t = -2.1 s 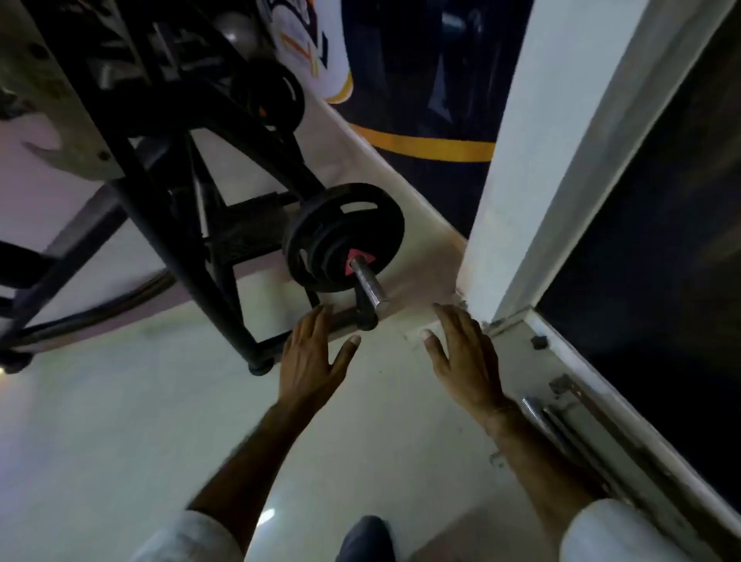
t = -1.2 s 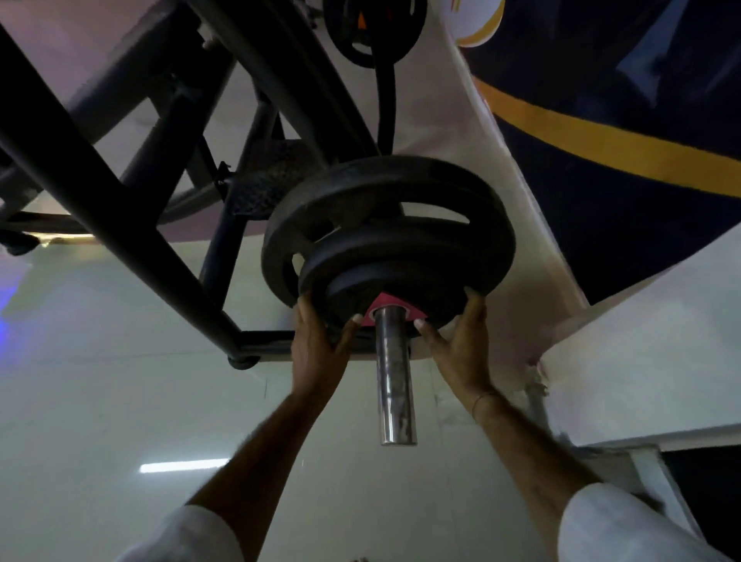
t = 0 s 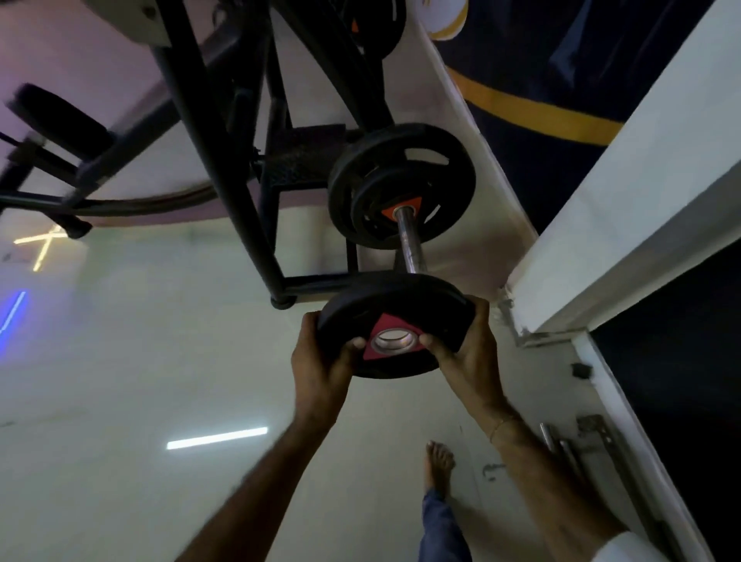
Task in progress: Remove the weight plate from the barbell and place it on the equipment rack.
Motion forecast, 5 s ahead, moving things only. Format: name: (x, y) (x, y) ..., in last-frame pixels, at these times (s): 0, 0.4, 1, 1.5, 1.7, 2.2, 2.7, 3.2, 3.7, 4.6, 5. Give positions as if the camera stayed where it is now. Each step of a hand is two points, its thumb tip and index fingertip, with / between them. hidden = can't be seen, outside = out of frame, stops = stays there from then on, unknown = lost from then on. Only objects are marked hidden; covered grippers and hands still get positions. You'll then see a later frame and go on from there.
small black plate with pink triangle: (395, 329) (84, 279) outside outside outside outside outside outside outside stops
left hand: (363, 338)/(341, 315) outside unknown
right hand: (418, 332)/(452, 295) (98, 311)/(240, 154) unknown

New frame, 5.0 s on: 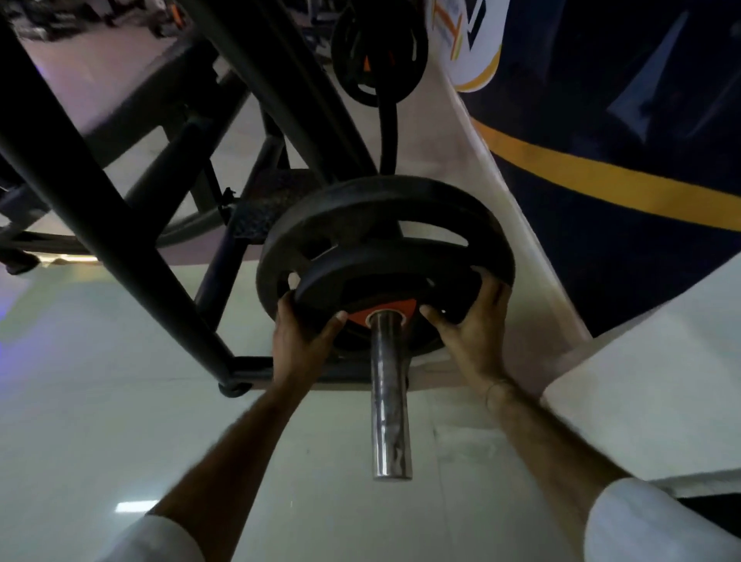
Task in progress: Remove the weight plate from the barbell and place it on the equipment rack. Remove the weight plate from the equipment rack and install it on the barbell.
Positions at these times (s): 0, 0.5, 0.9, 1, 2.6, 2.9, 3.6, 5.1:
medium black plate with orange triangle: (386, 305) (387, 331) (391, 407) (392, 456) hidden hidden hidden hidden
left hand: (347, 317)/(304, 289) (347, 340)/(308, 307) (343, 427)/(298, 386) (343, 475)/(291, 420) unknown
right hand: (422, 310)/(474, 267) (426, 334)/(470, 292) (437, 419)/(482, 371) (445, 467)/(493, 415) unknown

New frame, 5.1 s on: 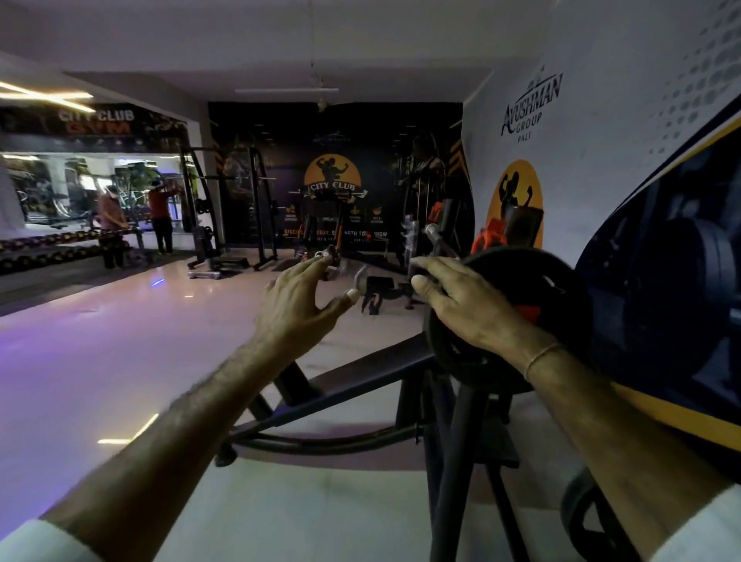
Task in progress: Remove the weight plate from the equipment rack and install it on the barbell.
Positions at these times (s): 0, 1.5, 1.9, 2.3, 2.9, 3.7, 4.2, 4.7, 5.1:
left hand: (357, 289)/(331, 249) (40, 346)/(30, 344) (72, 314)/(66, 310) (114, 279)/(112, 276) (190, 259)/(193, 256) (294, 254)/(299, 253) (349, 247)/(354, 246) (395, 244)/(401, 243) (428, 246)/(434, 245)
right hand: (415, 273)/(412, 255) (90, 343)/(97, 340) (106, 317)/(113, 317) (136, 284)/(143, 285) (201, 262)/(210, 265) (299, 258)/(305, 260) (352, 251)/(358, 253) (397, 248)/(403, 250) (427, 251)/(431, 253)

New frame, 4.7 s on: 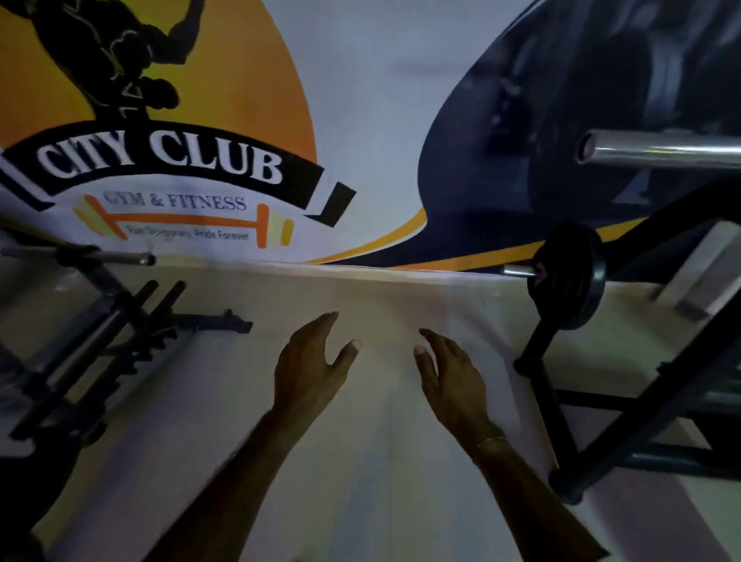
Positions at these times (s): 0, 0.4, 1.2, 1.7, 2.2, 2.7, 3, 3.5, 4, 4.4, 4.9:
small black plate with pink triangle: (544, 275) (544, 275) (544, 275) (544, 275) (537, 276) (487, 266) (463, 240) (451, 162) (516, 144) (579, 150) (663, 156)
left hand: (359, 341)/(336, 311) (378, 240)/(373, 222) (458, 199)/(465, 192) (514, 233)/(522, 225) (531, 258)/(539, 256) (484, 253)/(487, 248) (459, 226)/(463, 219) (438, 138)/(451, 129) (483, 104)/(510, 99) (546, 105)/(564, 99) (623, 97)/(672, 81)
right hand: (419, 348)/(423, 332) (413, 258)/(425, 254) (482, 212)/(494, 213) (524, 254)/(548, 255) (535, 277)/(550, 281) (490, 263)/(503, 270) (465, 241)/(477, 239) (440, 153)/(454, 148) (507, 132)/(533, 114) (582, 140)/(620, 119) (676, 153)/outside

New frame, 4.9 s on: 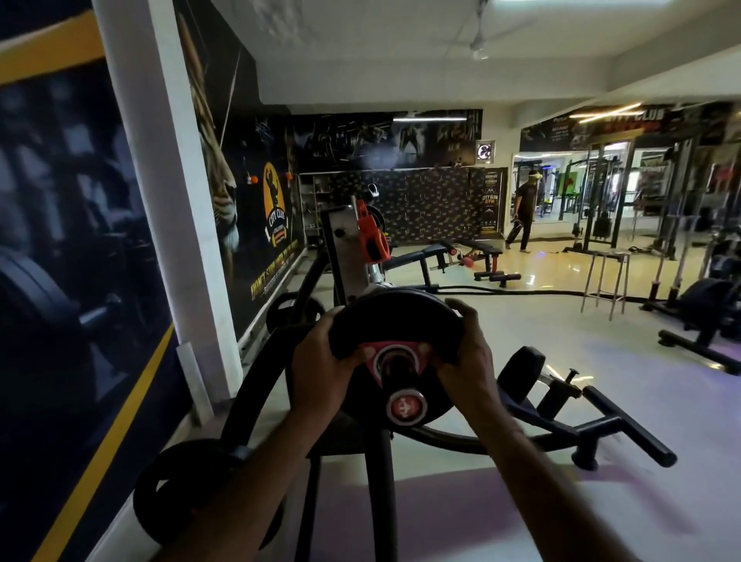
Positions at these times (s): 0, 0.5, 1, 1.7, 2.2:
small black plate with pink triangle: (395, 357) (382, 301) (380, 298) (394, 290) (394, 290)
left hand: (386, 343)/(353, 308) (369, 297)/(347, 276) (365, 294)/(347, 275) (223, 354)/(206, 315) (31, 557)/(41, 512)
right hand: (429, 352)/(446, 311) (401, 293)/(416, 278) (400, 292)/(412, 273) (294, 326)/(308, 311) (122, 530)/(151, 502)

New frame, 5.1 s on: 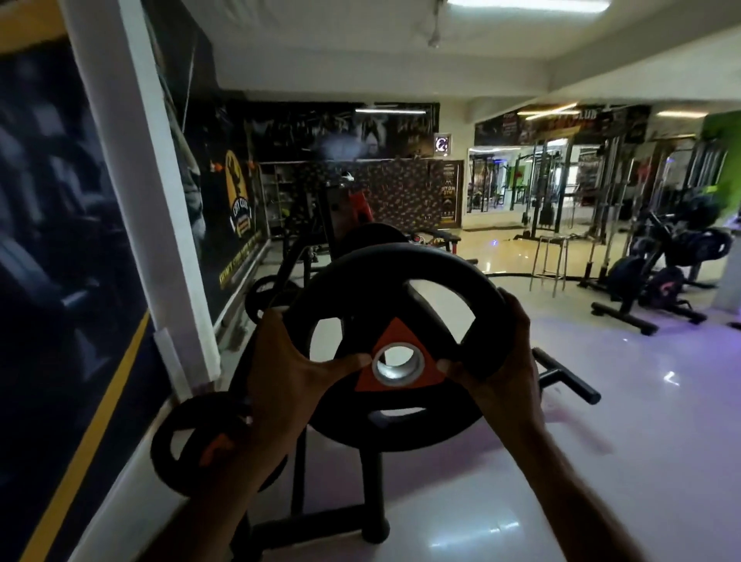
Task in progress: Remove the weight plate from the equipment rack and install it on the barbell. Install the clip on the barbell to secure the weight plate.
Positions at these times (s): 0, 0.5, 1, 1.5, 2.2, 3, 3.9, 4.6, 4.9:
medium black plate with orange triangle: (397, 352) (427, 301) (411, 295) (392, 270) (382, 254) stops
orange barbell clip: (361, 207) (361, 207) (361, 207) (361, 207) (361, 207) (363, 207) (397, 178) (408, 272) (410, 305)
left hand: (373, 357)/(306, 303) (402, 304)/(347, 274) (389, 300)/(339, 268) (382, 270)/(340, 229) (376, 251)/(338, 230) (374, 208)/(365, 215) (385, 179)/(374, 175) (384, 255)/(394, 251) (395, 296)/(390, 287)
right hand: (440, 361)/(497, 291) (449, 312)/(482, 257) (436, 305)/(468, 257) (407, 284)/(433, 241) (398, 262)/(414, 229) (374, 201)/(371, 209) (409, 164)/(400, 173) (438, 276)/(422, 259) (439, 308)/(427, 289)

